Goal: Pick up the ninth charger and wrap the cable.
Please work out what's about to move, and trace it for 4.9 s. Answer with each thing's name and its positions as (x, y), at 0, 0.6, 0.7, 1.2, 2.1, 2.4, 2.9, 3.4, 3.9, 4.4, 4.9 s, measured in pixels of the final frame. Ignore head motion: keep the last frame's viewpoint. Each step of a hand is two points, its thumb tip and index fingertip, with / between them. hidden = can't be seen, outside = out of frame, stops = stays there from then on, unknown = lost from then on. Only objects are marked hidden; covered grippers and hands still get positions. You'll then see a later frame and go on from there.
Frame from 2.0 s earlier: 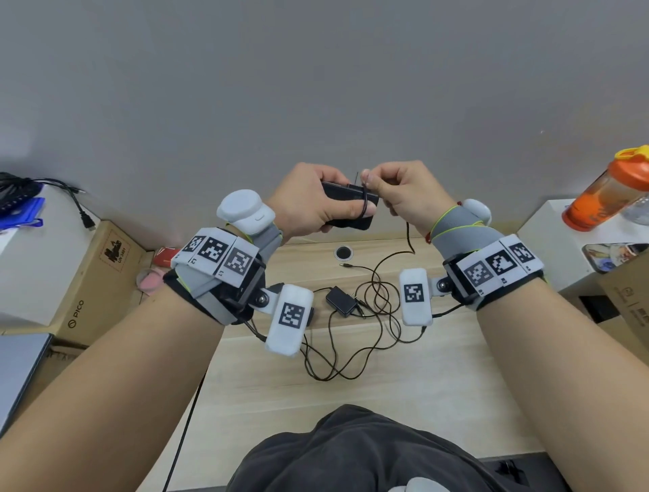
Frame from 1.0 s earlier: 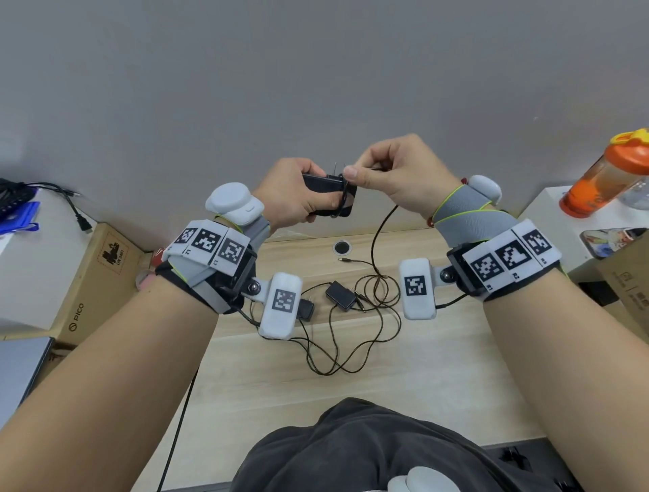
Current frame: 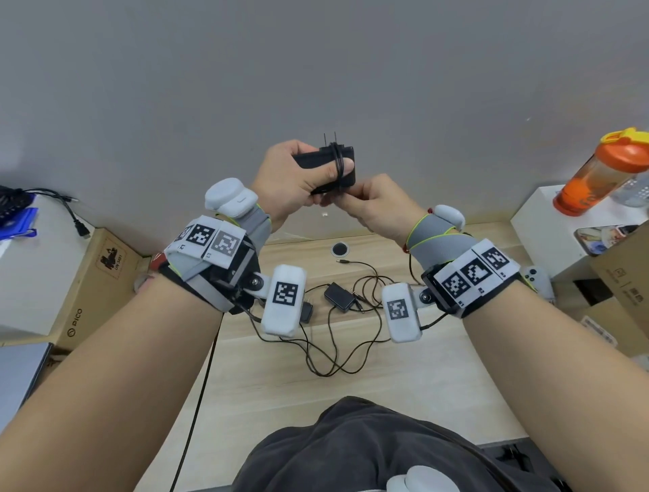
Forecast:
black charger with cable: (330, 168) (336, 199) (340, 197) (330, 167) (334, 198) (346, 197) (319, 163) (312, 186) (324, 178) (331, 175) (336, 176)
left hand: (347, 164)/(321, 162) (352, 206)/(328, 186) (356, 206)/(332, 186) (349, 165)/(319, 160) (351, 206)/(328, 187) (362, 204)/(337, 187) (339, 158)/(307, 156) (330, 187)/(315, 169) (327, 171)/(324, 165) (329, 174)/(325, 157) (331, 173)/(328, 165)
right hand: (333, 193)/(331, 211) (348, 156)/(354, 159) (350, 155)/(356, 161) (337, 180)/(337, 201) (350, 160)/(357, 164) (355, 164)/(359, 176) (332, 197)/(324, 212) (338, 181)/(329, 182) (334, 175)/(344, 167) (339, 178)/(352, 182) (347, 165)/(359, 154)

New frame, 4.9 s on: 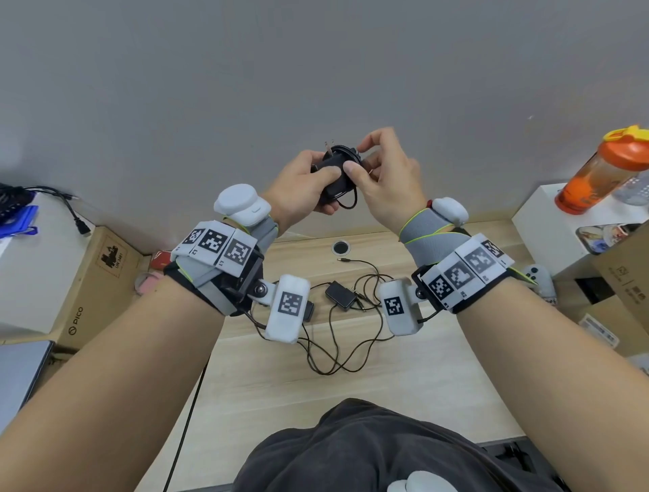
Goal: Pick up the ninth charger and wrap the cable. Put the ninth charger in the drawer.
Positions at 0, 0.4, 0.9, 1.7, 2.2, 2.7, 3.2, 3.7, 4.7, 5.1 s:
black charger with cable: (339, 173) (332, 177) (329, 187) (338, 200) (344, 203) (373, 232) (453, 297) (589, 436) (561, 471) (550, 461)
left hand: (333, 170)/(330, 163) (324, 174)/(332, 168) (343, 152)/(335, 185) (347, 153)/(333, 202) (356, 164)/(344, 204) (379, 195)/(359, 232) (462, 263)/(447, 285) (586, 408)/(579, 420) unknown
right hand: (349, 163)/(362, 151) (340, 176)/(349, 153) (354, 157)/(359, 154) (353, 162)/(360, 168) (357, 169)/(366, 175) (388, 204)/(383, 211) (485, 265)/(472, 277) (589, 446)/(585, 424) (567, 470)/(582, 459) (556, 460)/(568, 453)

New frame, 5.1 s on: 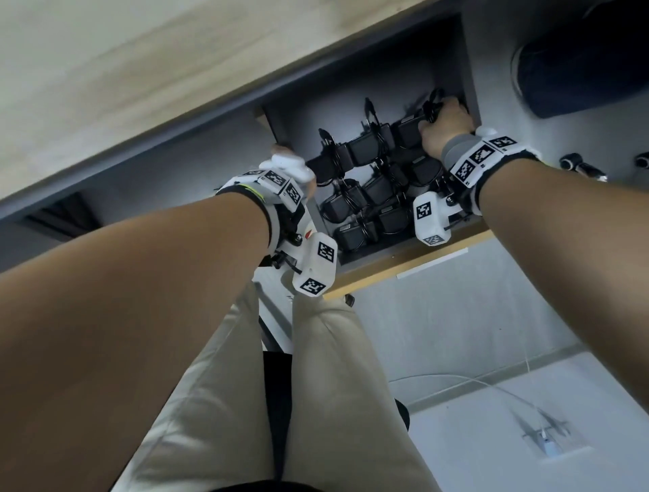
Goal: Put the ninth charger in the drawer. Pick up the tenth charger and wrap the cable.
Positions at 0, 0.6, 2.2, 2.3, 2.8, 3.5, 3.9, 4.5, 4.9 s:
right hand: (426, 121)/(446, 107) (423, 119)/(446, 110) outside outside outside unknown

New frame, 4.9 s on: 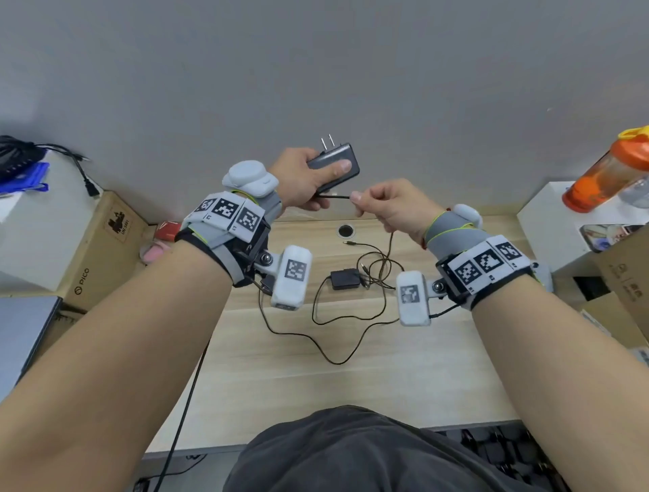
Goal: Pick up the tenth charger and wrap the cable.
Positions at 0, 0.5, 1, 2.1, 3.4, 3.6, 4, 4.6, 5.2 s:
black charger with cable: (334, 167) (341, 182) (332, 178) (342, 163) (353, 172) (341, 158) (326, 175) (351, 183) (328, 168)
left hand: (348, 158)/(337, 166) (359, 163)/(344, 177) (358, 171)/(334, 174) (364, 157)/(339, 160) (374, 175)/(349, 170) (363, 154)/(334, 156) (348, 175)/(319, 168) (369, 192)/(344, 177) (354, 160)/(318, 160)
right hand: (349, 194)/(359, 215) (361, 176)/(354, 191) (359, 190)/(358, 205) (350, 187)/(339, 204) (360, 176)/(364, 189) (350, 183)/(341, 199) (341, 176)/(343, 192) (363, 146)/(366, 163) (338, 188)/(335, 206)

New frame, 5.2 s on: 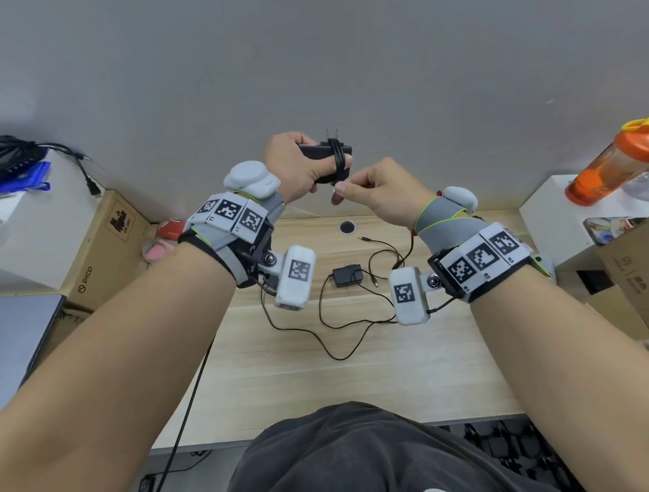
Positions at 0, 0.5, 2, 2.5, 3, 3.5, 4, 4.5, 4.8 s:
black charger with cable: (329, 162) (343, 189) (334, 171) (342, 168) (344, 173) (336, 179) (337, 186) (341, 196) (340, 203)
left hand: (355, 154)/(319, 155) (366, 198)/(338, 184) (342, 170)/(343, 156) (336, 164)/(340, 152) (338, 169)/(340, 160) (342, 139)/(342, 174) (350, 149)/(348, 177) (360, 178)/(355, 184) (357, 195)/(350, 196)
right hand: (339, 182)/(336, 201) (352, 159)/(362, 166) (353, 163)/(348, 177) (350, 168)/(350, 192) (355, 168)/(366, 157) (357, 166)/(355, 156) (370, 156)/(375, 155) (367, 160)/(377, 163) (359, 167)/(366, 176)

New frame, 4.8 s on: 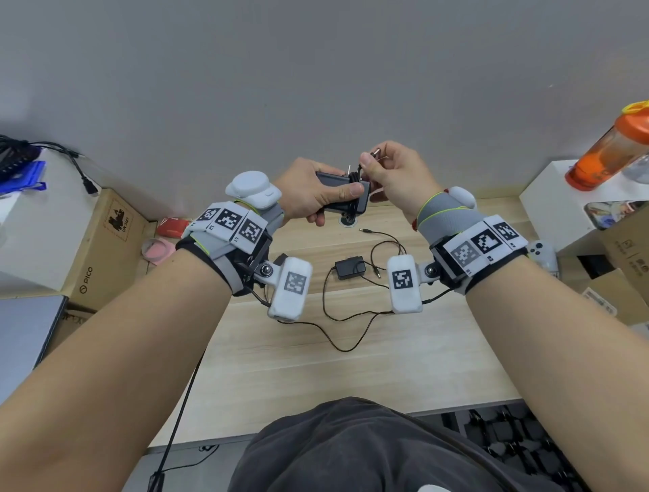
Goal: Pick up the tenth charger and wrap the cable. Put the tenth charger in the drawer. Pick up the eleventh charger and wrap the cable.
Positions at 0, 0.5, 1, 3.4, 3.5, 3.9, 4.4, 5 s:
black charger with cable: (344, 193) (377, 230) (451, 288) (468, 402) (471, 403) (497, 415) hidden hidden
left hand: (362, 184)/(355, 185) (384, 202)/(381, 226) (458, 248)/(451, 285) unknown
right hand: (362, 156)/(370, 164) (394, 196)/(390, 211) (450, 286)/(447, 285) (472, 408)/(482, 404) (478, 411)/(488, 403) (508, 426)/(505, 425) (458, 326)/(457, 330) (339, 267)/(344, 251)

